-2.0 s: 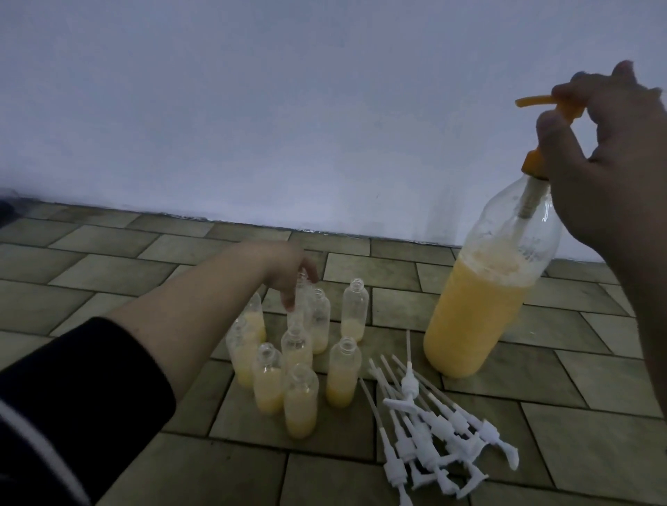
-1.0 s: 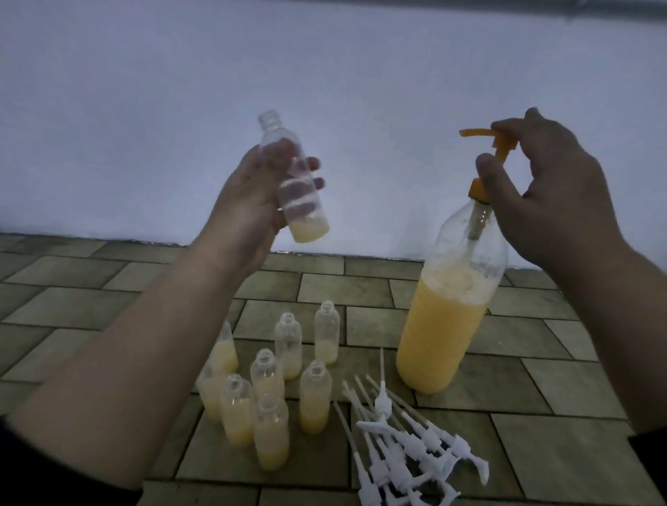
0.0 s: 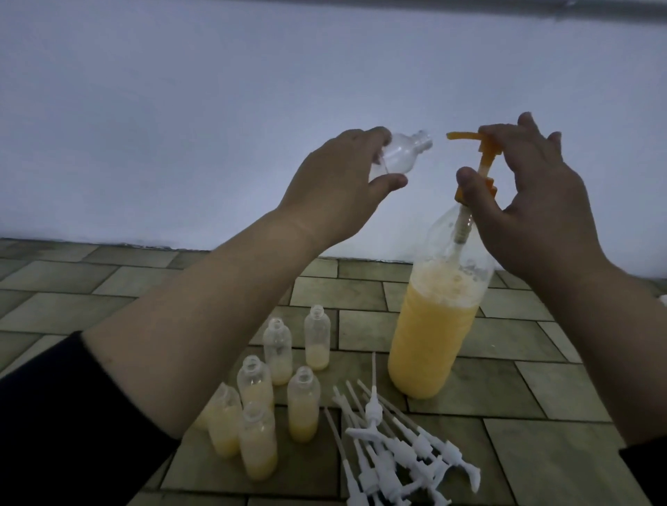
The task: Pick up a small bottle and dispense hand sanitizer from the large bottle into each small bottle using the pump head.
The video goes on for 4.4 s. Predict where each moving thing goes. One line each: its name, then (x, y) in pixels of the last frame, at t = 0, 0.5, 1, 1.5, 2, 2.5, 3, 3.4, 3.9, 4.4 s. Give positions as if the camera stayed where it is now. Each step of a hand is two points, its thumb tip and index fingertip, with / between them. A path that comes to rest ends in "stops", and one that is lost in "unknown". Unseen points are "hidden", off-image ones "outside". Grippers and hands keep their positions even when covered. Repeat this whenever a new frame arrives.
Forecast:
small clear bottle: (394, 159) (416, 157) (423, 174) (423, 168) (428, 162) (435, 156) (438, 159) (437, 156) (446, 159) (438, 164)
left hand: (406, 168)/(393, 136) (429, 169)/(417, 137) (431, 182)/(424, 142) (428, 176)/(421, 141) (432, 172)/(423, 140) (435, 165)/(425, 134) (442, 165)/(438, 126) (437, 164)/(430, 133) (444, 164)/(442, 131) (436, 172)/(432, 141)
right hand: (466, 166)/(483, 129) (459, 171)/(482, 125) (451, 185)/(470, 149) (453, 177)/(466, 146) (464, 163)/(471, 137) (475, 153)/(479, 132) (477, 159)/(482, 133) (483, 148)/(480, 135) (484, 164)/(491, 138) (472, 160)/(481, 138)

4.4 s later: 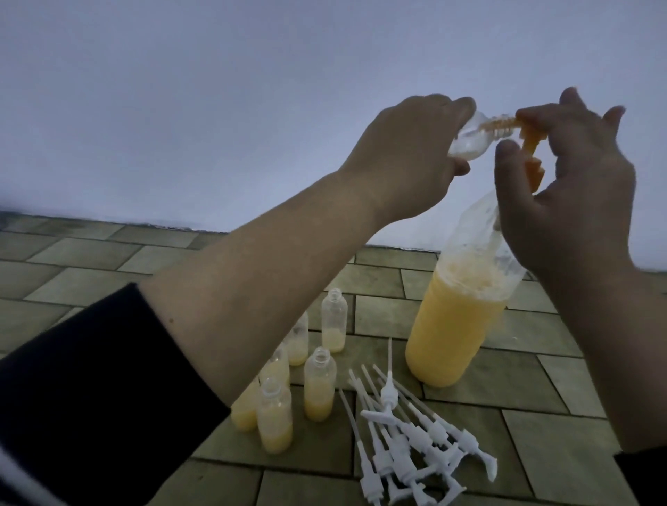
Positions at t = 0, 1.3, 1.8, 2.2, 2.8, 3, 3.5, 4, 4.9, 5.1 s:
small clear bottle: (471, 140) (476, 141) (468, 152) (441, 146) (260, 284) (261, 312) (262, 327) (258, 341) hidden hidden
small clear bottle: (298, 340) (298, 340) (298, 340) (298, 340) (298, 340) (298, 340) (298, 340) (293, 334) (400, 185) (437, 146)
left hand: (468, 148)/(465, 114) (470, 151)/(471, 117) (466, 162)/(465, 131) (462, 158)/(448, 124) (279, 284)/(270, 262) (279, 312)/(276, 283) (267, 332)/(277, 304) (302, 337)/(309, 305) (427, 172)/(415, 160) (449, 166)/(439, 130)
right hand: (510, 133)/(520, 111) (519, 139)/(525, 112) (513, 148)/(515, 124) (534, 107)/(524, 93) (524, 112)/(525, 92) (525, 113)/(526, 94) (529, 105)/(527, 92) (542, 96)/(530, 86) (526, 120)/(521, 100) (524, 125)/(524, 96)

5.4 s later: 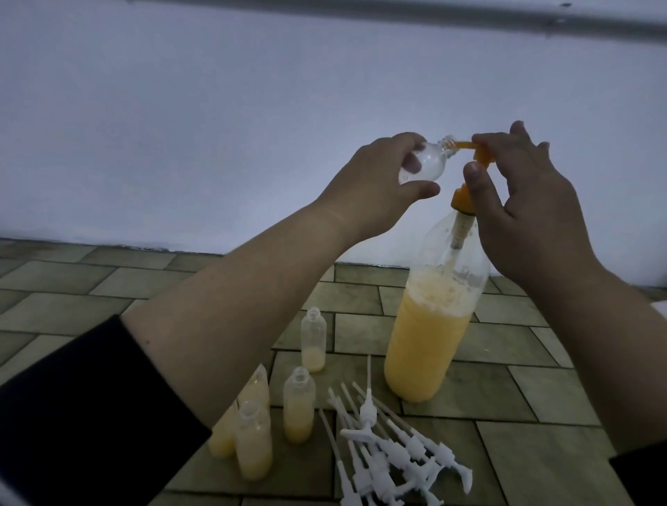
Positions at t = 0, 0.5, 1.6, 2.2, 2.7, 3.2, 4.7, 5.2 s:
small clear bottle: (422, 166) (416, 181) (428, 175) (426, 188) (429, 183) (431, 181) (436, 170) (294, 262)
left hand: (437, 179)/(426, 138) (419, 190)/(423, 157) (426, 177)/(434, 138) (422, 193)/(431, 151) (424, 188)/(436, 141) (430, 183)/(443, 131) (438, 181)/(440, 135) (331, 246)/(317, 204)
right hand: (476, 160)/(475, 131) (467, 178)/(466, 156) (482, 162)/(483, 147) (469, 189)/(473, 162) (462, 186)/(470, 155) (459, 185)/(477, 155) (485, 159)/(482, 139) (491, 151)/(484, 134)

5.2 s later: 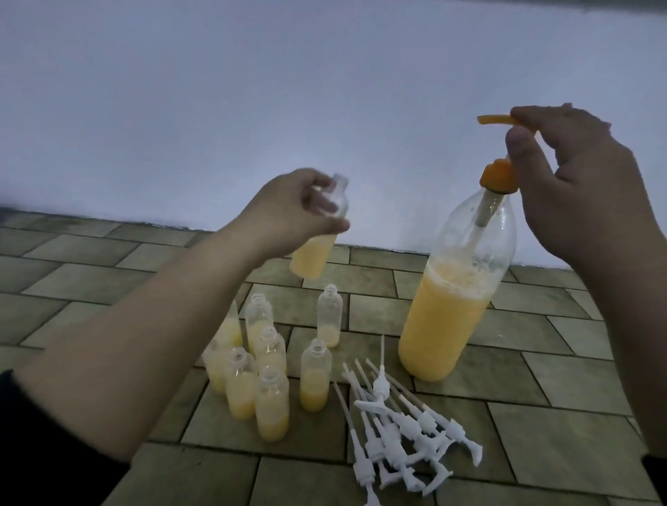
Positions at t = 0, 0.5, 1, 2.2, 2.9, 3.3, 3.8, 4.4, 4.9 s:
small clear bottle: (320, 230) (299, 336) (297, 343) stops
small clear bottle: (329, 316) (329, 316) (329, 316) (333, 315) (373, 179) (436, 158) (448, 143) (448, 155) (450, 155)
left hand: (353, 220)/(340, 179) (320, 333)/(321, 297) (308, 338)/(319, 313) (343, 314)/(340, 286) (384, 144)/(385, 148) (445, 174)/(431, 153) (455, 162)/(445, 126) (442, 173)/(446, 132) (441, 168)/(450, 121)
right hand: (522, 123)/(514, 107) (524, 130)/(522, 109) (519, 131)/(519, 107) (518, 128)/(517, 110) (507, 138)/(513, 108) (505, 143)/(511, 108) (504, 143)/(506, 108) (499, 149)/(501, 129) (485, 153)/(496, 128)

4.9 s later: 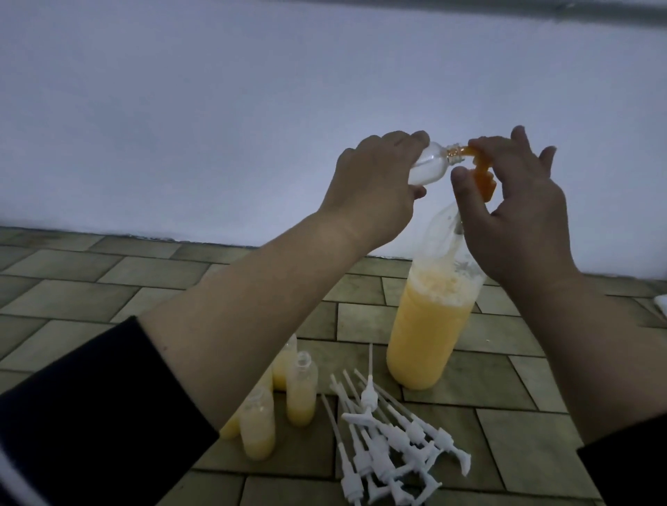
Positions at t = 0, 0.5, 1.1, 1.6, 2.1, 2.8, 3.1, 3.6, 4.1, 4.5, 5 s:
small clear bottle: (426, 167) (436, 159) (429, 166) (433, 163) (435, 161) (438, 163) (437, 153) (438, 156) (438, 165) (437, 163) (436, 170)
left hand: (419, 178)/(427, 132) (422, 169)/(435, 122) (419, 175)/(430, 136) (419, 170)/(427, 139) (422, 168)/(433, 132) (426, 175)/(438, 141) (426, 166)/(436, 129) (428, 172)/(434, 140) (429, 180)/(435, 147) stops
right hand: (460, 164)/(471, 139) (462, 159)/(482, 133) (468, 158)/(474, 142) (480, 155)/(478, 140) (474, 159)/(481, 135) (479, 163)/(484, 139) (485, 152)/(483, 130) (492, 151)/(483, 134) (479, 168)/(484, 139) (480, 164)/(485, 139) (479, 170)/(481, 145)

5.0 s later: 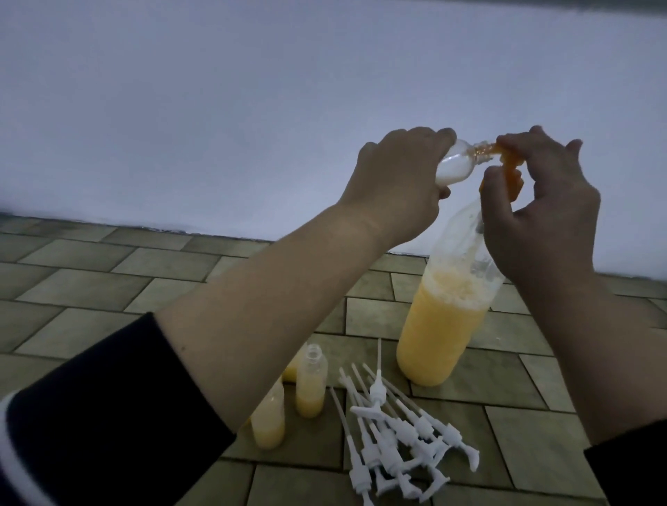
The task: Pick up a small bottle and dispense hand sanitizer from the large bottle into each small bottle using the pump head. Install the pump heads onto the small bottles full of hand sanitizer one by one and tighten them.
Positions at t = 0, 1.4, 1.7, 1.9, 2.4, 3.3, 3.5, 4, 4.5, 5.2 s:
small clear bottle: (453, 164) hidden (316, 319) (311, 315) (311, 315) (311, 315) (311, 315) hidden hidden hidden
small clear bottle: hidden hidden hidden hidden (210, 366) (208, 362) (209, 364) (204, 370) (204, 369) (162, 338)
white pump head: (451, 435) (451, 435) (451, 435) (451, 435) (434, 394) (404, 323) (370, 284) (240, 279) (239, 281) (201, 271)

